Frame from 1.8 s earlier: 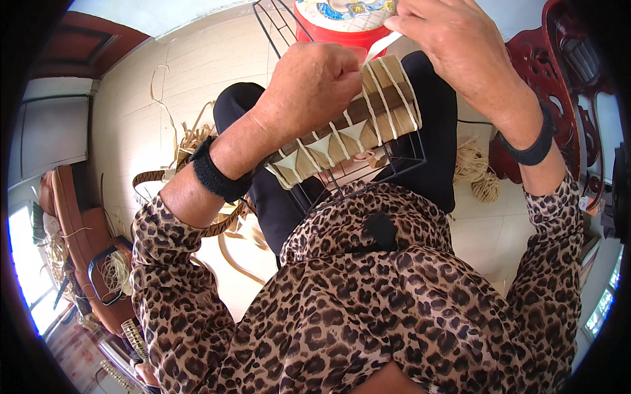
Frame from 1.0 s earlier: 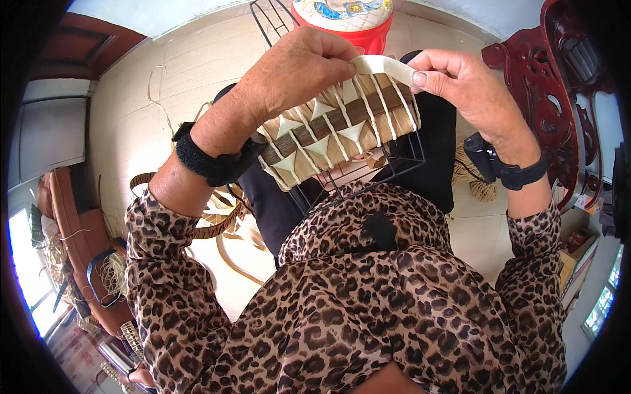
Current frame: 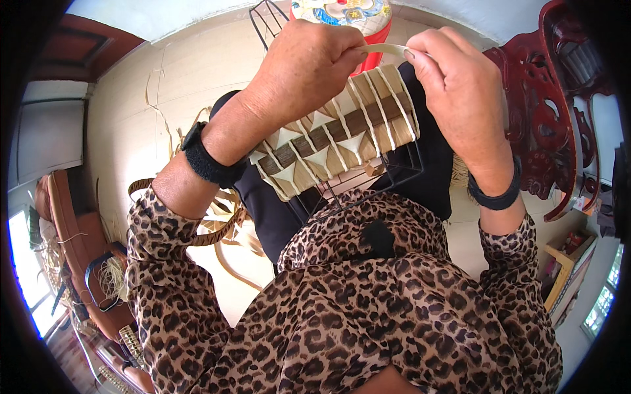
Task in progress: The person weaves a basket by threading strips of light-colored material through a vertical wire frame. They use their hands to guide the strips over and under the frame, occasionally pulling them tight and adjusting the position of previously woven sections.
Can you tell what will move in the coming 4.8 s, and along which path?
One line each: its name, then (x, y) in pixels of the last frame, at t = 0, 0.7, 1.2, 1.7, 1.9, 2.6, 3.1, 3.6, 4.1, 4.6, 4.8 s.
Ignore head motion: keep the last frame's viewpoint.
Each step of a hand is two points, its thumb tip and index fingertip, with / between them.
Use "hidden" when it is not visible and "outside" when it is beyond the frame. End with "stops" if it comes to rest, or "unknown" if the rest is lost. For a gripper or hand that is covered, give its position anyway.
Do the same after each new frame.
partly woven wire-frame basket: (335, 130) (309, 136) (307, 134) (300, 133) (299, 133) (314, 137) (309, 131) (308, 141) (298, 148) (284, 152) (286, 158)
long cream weaving strip: (385, 48) (353, 93) (342, 89) (322, 70) (322, 72) (313, 61) (322, 53) (313, 99) (290, 109) (284, 138) (298, 148)
left hand: (366, 45)/(363, 42) (312, 43)/(328, 42) (324, 43)/(319, 57) (331, 112)/(346, 89) (333, 112)/(334, 95) (343, 78)/(316, 47) (298, 79)/(294, 62) (284, 122)/(302, 82) (277, 127)/(286, 70) (278, 145)/(300, 97) (301, 156)/(327, 114)
right hand: (413, 41)/(417, 37) (368, 93)/(370, 100) (366, 104)/(372, 91) (354, 108)/(357, 90) (356, 122)/(347, 91) (333, 84)/(329, 53) (341, 73)/(318, 60) (339, 138)/(279, 131) (333, 108)/(334, 123) (321, 153)/(326, 162) (312, 158)/(313, 183)

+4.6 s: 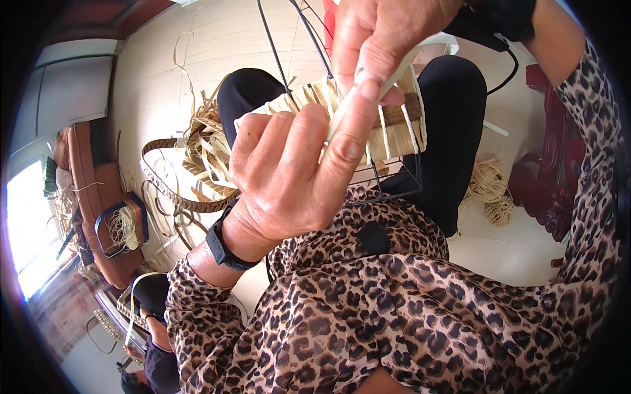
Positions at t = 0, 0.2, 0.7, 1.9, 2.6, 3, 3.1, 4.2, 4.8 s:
partly woven wire-frame basket: (335, 123) (337, 129) (332, 136) (345, 145) (346, 144) (346, 149) (343, 148) (343, 134) (354, 132)
long cream weaving strip: (343, 110) (355, 122) (382, 149) (384, 110) (386, 109) (393, 157) (390, 153) (402, 191) (422, 201)
left hand: (326, 116)/(364, 77) (345, 131)/(385, 98) (385, 161)/(419, 132) (425, 222)/(405, 133) (410, 214)/(406, 138) (387, 172)/(394, 158) (386, 168)/(391, 154) (393, 231)/(395, 227) (372, 146)/(367, 92)
right hand: (396, 132)/(378, 140) (391, 134)/(367, 157) (397, 164)/(405, 169) (390, 114)/(394, 110) (382, 136)/(379, 129) (371, 137)/(365, 126) (371, 126)/(363, 122) (412, 170)/(403, 160) (420, 190)/(415, 181)

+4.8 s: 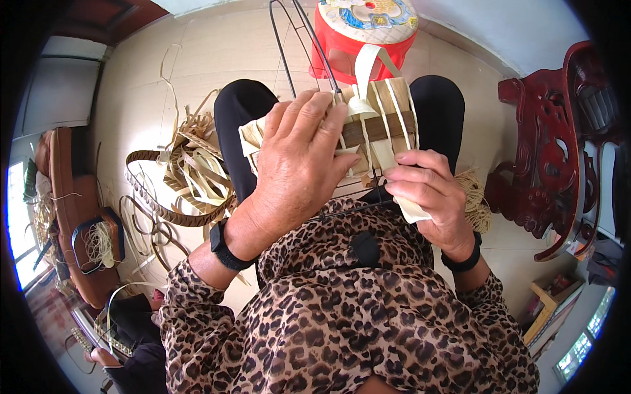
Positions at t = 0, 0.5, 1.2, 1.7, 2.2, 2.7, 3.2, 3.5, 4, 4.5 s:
long cream weaving strip: (406, 202) (402, 191) (376, 204) (368, 210) (381, 211) (423, 214) (559, 223) (464, 269) (424, 217) (412, 211)
left hand: (354, 147)/(352, 91) (359, 144)/(357, 99) (379, 181)/(381, 162) (378, 186)/(404, 155) (379, 174)/(406, 156) (400, 201)/(416, 181) (428, 318)/(454, 311) (403, 233)/(423, 214) (385, 211)/(405, 189) (337, 151)/(357, 123)
right hand: (403, 190)/(398, 182) (406, 210)/(414, 193) (390, 176)/(401, 157) (384, 173)/(400, 149) (396, 168)/(409, 149) (442, 255)/(442, 249) (410, 252)/(398, 223) (452, 271)/(448, 271) (449, 303)/(454, 282) (473, 249)/(472, 250)

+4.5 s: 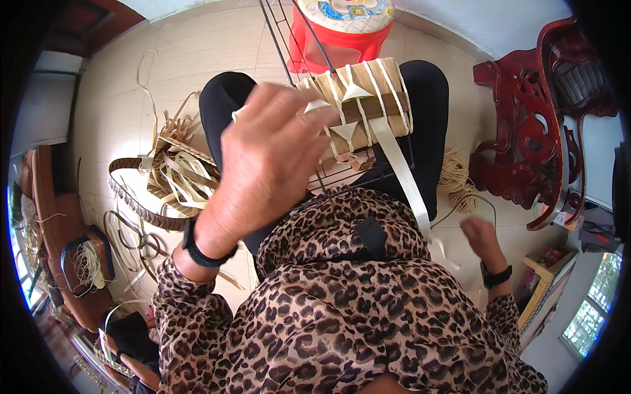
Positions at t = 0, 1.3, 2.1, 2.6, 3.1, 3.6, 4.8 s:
partly woven wire-frame basket: (330, 116) (326, 125) (308, 107) (310, 99) (306, 107) (307, 105) (311, 116)
long cream weaving strip: (406, 182) (403, 155) (364, 189) (364, 189) (342, 149) (345, 150) (390, 169)
left hand: (325, 133)/(343, 102) (291, 165)/(272, 116) (300, 135)/(294, 61) (293, 122)/(306, 54) (309, 117)/(328, 51) (317, 108)/(332, 43) (298, 135)/(295, 96)
right hand: (467, 223)/(467, 225) (407, 145)/(425, 154) (358, 108)/(342, 43) (348, 101)/(342, 45) (355, 165)/(377, 168) (361, 174)/(377, 178) (355, 88)/(353, 75)

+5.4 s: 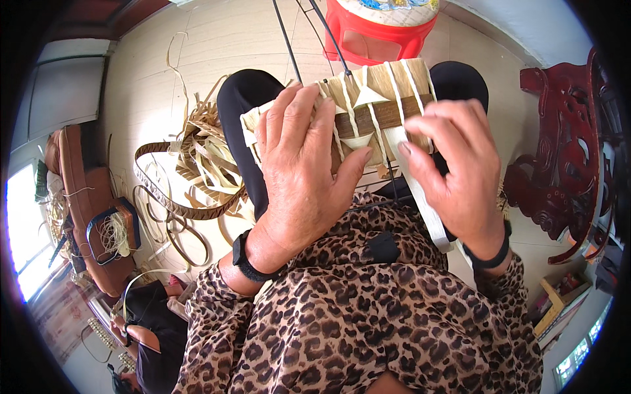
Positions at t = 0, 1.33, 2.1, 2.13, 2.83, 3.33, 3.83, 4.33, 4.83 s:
long cream weaving strip: (422, 197) (403, 149) (403, 157) (403, 155) (403, 155) (410, 165) (413, 162) (410, 161) (404, 155)
left hand: (360, 143)/(336, 93) (368, 126)/(355, 87) (361, 124)/(350, 85) (361, 123)/(349, 85) (367, 52)/(365, 52) (382, 58)/(378, 64) (381, 58)/(377, 59) (347, 71)/(367, 68) (333, 64)/(346, 62)
right hand: (418, 133)/(423, 118) (413, 144)/(434, 151) (413, 167)/(430, 177) (413, 166)/(430, 176) (412, 165)/(429, 176) (421, 178)/(434, 188) (423, 173)/(437, 187) (422, 174)/(433, 185) (418, 170)/(426, 175)

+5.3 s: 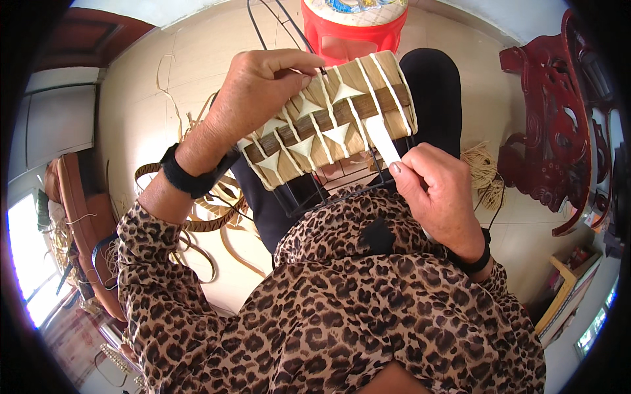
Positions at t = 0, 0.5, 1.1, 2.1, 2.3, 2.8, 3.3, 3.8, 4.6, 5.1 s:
partly woven wire-frame basket: (327, 121) (327, 120) (328, 119) (324, 104) (326, 108) (324, 113) (329, 114) (334, 113) stops
long cream weaving strip: (385, 148) (387, 147) (388, 146) (394, 181) (404, 194) (430, 218) (456, 195) (439, 136) (446, 119) (446, 105)
left hand: (311, 66)/(324, 60) (318, 61)/(319, 63) (323, 60)/(346, 51) (372, 145)/(398, 123) (384, 174)/(422, 146) (390, 198)/(412, 175) (417, 188)/(433, 170) (425, 189)/(423, 149) (448, 109)/(445, 127) (458, 112)/(453, 126)
right hand: (404, 159)/(411, 162) (405, 161)/(413, 162) (405, 161)/(415, 164) (407, 202)/(416, 202) (414, 199)/(420, 186) (451, 234)/(442, 240) (477, 206)/(476, 199) (467, 131)/(449, 136) (455, 115)/(452, 108) (464, 96)/(441, 99)

